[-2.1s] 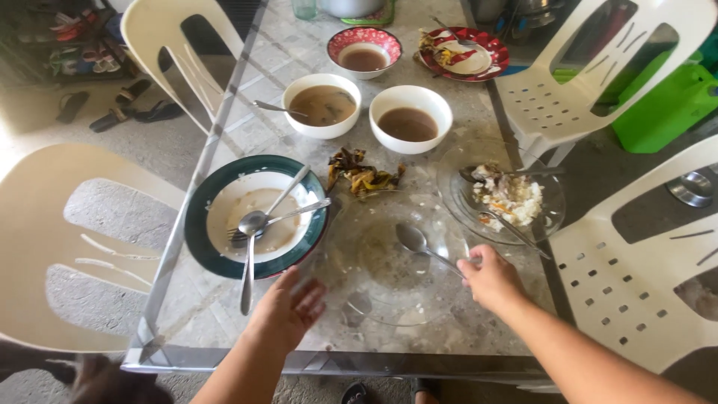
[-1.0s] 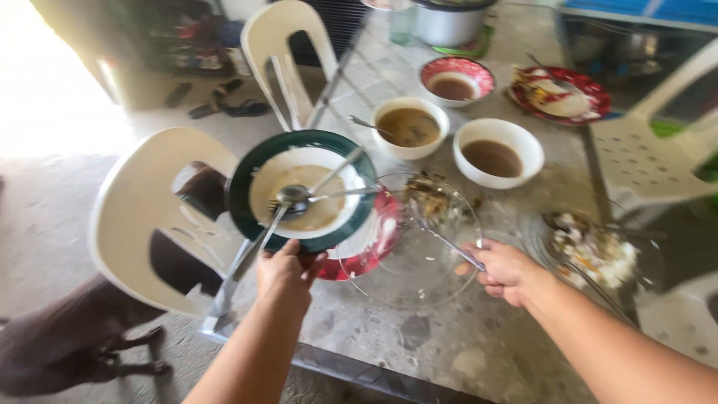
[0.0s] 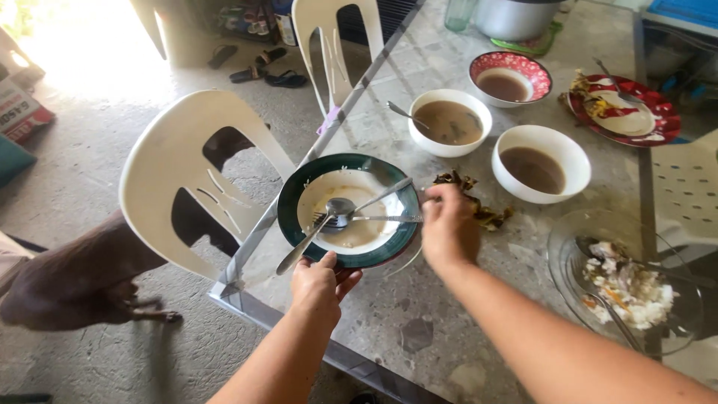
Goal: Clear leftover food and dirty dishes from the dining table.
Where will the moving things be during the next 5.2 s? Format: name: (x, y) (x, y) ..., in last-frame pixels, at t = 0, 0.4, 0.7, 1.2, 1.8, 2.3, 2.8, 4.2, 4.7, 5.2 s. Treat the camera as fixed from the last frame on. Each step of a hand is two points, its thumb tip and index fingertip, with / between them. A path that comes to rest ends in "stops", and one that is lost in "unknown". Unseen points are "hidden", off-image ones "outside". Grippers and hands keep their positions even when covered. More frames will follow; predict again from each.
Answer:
metal spoon: (395, 225) (381, 218) (386, 220) (385, 229) stops
red Coca-Cola plate: (624, 110) (624, 110) (624, 110) (624, 110) (624, 110) (624, 110) (624, 110) (590, 134) (609, 131) (627, 135)
yellow banana peel: (590, 97) (590, 97) (590, 97) (590, 97) (590, 97) (590, 97) (590, 97) (590, 97) (590, 97) (670, 77)
left hand: (331, 251)/(326, 251) (333, 256)/(329, 261) (340, 264)/(334, 283) (461, 305)/(441, 325) (682, 282)/(644, 256) (701, 297)/(657, 284) outside/(709, 247) (610, 151)/(584, 160) (599, 157)/(584, 154) (616, 166)/(596, 161)
right hand: (436, 201)/(439, 191) (410, 236)/(413, 225) (418, 247)/(418, 236) (504, 272)/(507, 266) outside outside outside (638, 103)/(634, 103) (605, 73)/(598, 62) (578, 110)/(564, 103)

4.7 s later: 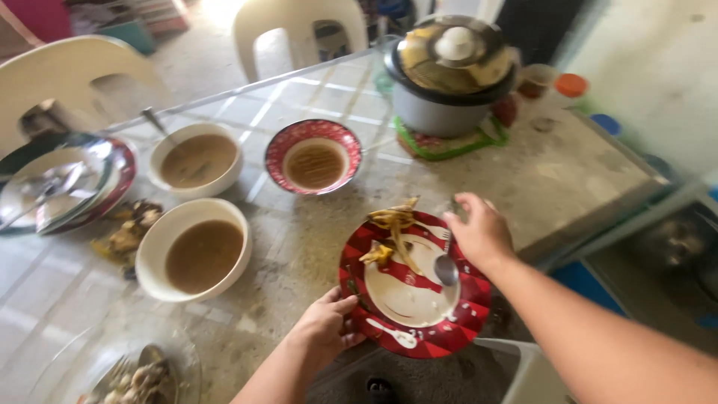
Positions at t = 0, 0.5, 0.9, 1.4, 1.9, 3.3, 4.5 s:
red Coca-Cola plate: (414, 284) (404, 299) (388, 302) (339, 293) (310, 287) outside outside
yellow banana peel: (393, 236) (366, 248) (230, 266) (230, 266) (230, 266) (230, 266) (28, 215)
left hand: (353, 298)/(359, 285) (339, 318)/(346, 300) (319, 328)/(321, 307) (255, 323)/(264, 299) (226, 334)/(240, 305) outside outside
right hand: (451, 213)/(464, 197) (377, 231)/(380, 216) (352, 202)/(368, 213) (402, 231)/(406, 206) (388, 220)/(385, 211) outside/(1, 192) outside

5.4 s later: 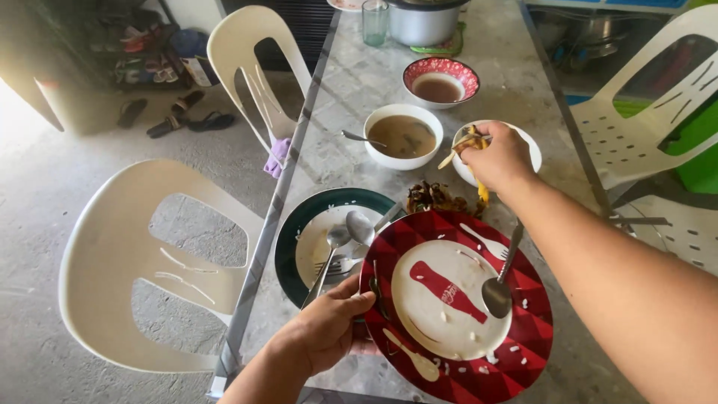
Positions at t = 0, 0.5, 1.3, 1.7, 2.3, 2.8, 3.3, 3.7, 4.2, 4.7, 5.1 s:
green-rimmed deep plate: (331, 242) (331, 242) (331, 242) (331, 242) (331, 242) (331, 242) (331, 242) (331, 242) (331, 242) (363, 239) (358, 239)
red Coca-Cola plate: (455, 305) (461, 278) (461, 280) (465, 291) (478, 301) (454, 291) (406, 277) (327, 272) (269, 281) (238, 274) (237, 278)
metal spoon with ornate handle: (504, 273) (504, 273) (504, 273) (504, 273) (504, 273) (504, 273) (442, 252) (389, 185) (372, 273) (353, 283) (353, 283)
left hand: (367, 291)/(381, 270) (377, 272)/(389, 252) (379, 277)/(386, 252) (383, 282)/(394, 262) (391, 286)/(401, 263) (367, 287)/(376, 261) (319, 290)/(332, 266) (239, 310)/(255, 282) (194, 333)/(207, 304) (162, 337)/(174, 308) (163, 342)/(173, 312)
right hand: (463, 152)/(474, 134) (378, 259)/(400, 253) (423, 219)/(430, 221) (406, 256)/(389, 210) (431, 198)/(433, 200) (488, 174)/(498, 161) (455, 194)/(461, 197) (453, 164)/(456, 168) (418, 245)/(427, 249) (401, 243)/(399, 258) (393, 246)/(387, 263)

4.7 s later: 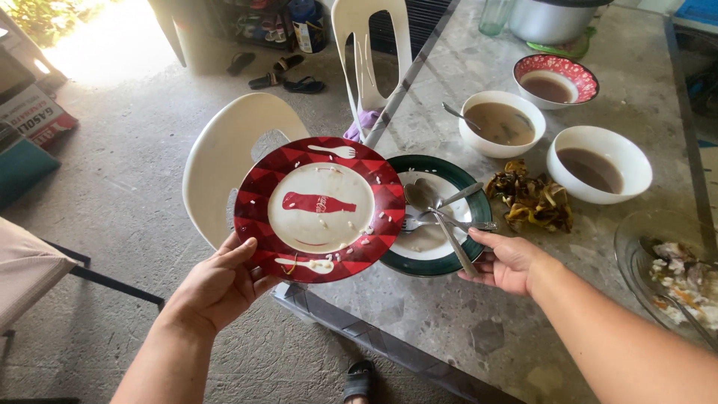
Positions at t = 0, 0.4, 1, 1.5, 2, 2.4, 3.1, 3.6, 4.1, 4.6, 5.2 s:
green-rimmed deep plate: (434, 215) (429, 215) (461, 200) (465, 191) (438, 210) (422, 213) (413, 198) stops
red Coca-Cola plate: (320, 209) (317, 212) (286, 200) (332, 210) (368, 232) (388, 272) hidden hidden hidden hidden hidden
pile of dark banana peels: (530, 199) (530, 199) (530, 199) (530, 199) (530, 199) (530, 199) (530, 199) (530, 199) (592, 150) (597, 151) (659, 185)
left hand: (250, 239)/(262, 220) (250, 243)/(260, 224) (224, 242)/(227, 229) (278, 239)/(285, 224) (361, 241)/(370, 230) (358, 260)/(367, 271) (422, 219)/(420, 211) (496, 220)/(521, 169) (494, 217)/(517, 173) (527, 233)/(538, 182) (559, 271)/(581, 204)
right hand: (471, 230)/(464, 244) (463, 231)/(451, 246) (516, 228)/(497, 236) (520, 224)/(499, 229) (490, 237)/(470, 248) (471, 240)/(451, 252) (541, 217)/(554, 238) (512, 242)/(584, 224) (511, 232)/(565, 198) (531, 223)/(529, 204) (580, 231)/(554, 234)

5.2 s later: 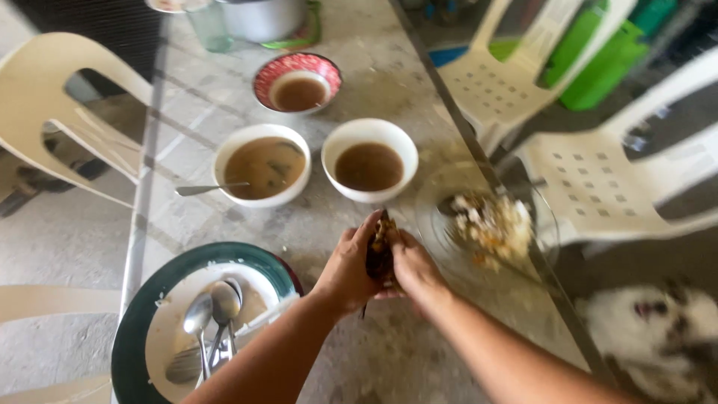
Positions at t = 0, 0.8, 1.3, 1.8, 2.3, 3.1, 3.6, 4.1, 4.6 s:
pile of dark banana peels: (380, 249) outside outside outside outside hidden hidden hidden hidden
left hand: (396, 288)/(377, 210) outside outside outside outside outside outside outside outside/(428, 344)
right hand: (393, 232)/(378, 241) outside outside outside outside outside outside (705, 395)/(660, 380) (474, 313)/(458, 317)

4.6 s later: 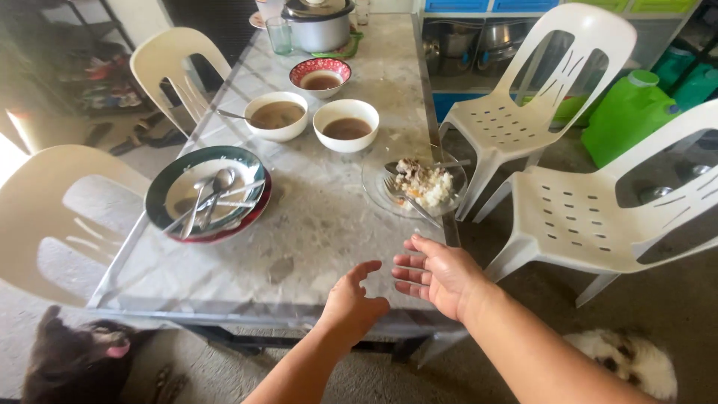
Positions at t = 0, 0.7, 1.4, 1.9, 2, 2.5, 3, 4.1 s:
white bowl: (346, 125) (346, 125) (350, 116) (342, 112) (347, 112) (370, 126) (379, 132) (392, 102)
metal fork: (413, 202) (413, 202) (413, 202) (413, 202) (413, 202) (424, 224) (439, 218) (436, 185)
left hand: (384, 306)/(378, 262) (332, 150)/(324, 159) (343, 138)/(345, 140) (323, 130)/(331, 140) (326, 125)/(335, 137) (351, 128)/(352, 139) (369, 132)/(352, 130) (390, 136)/(384, 96)
right hand: (416, 238)/(406, 247) (371, 154)/(362, 164) (384, 151)/(376, 160) (399, 151)/(393, 157) (413, 157)/(407, 162) (419, 208)/(429, 210) (447, 190)/(450, 194) (448, 164)/(452, 164)

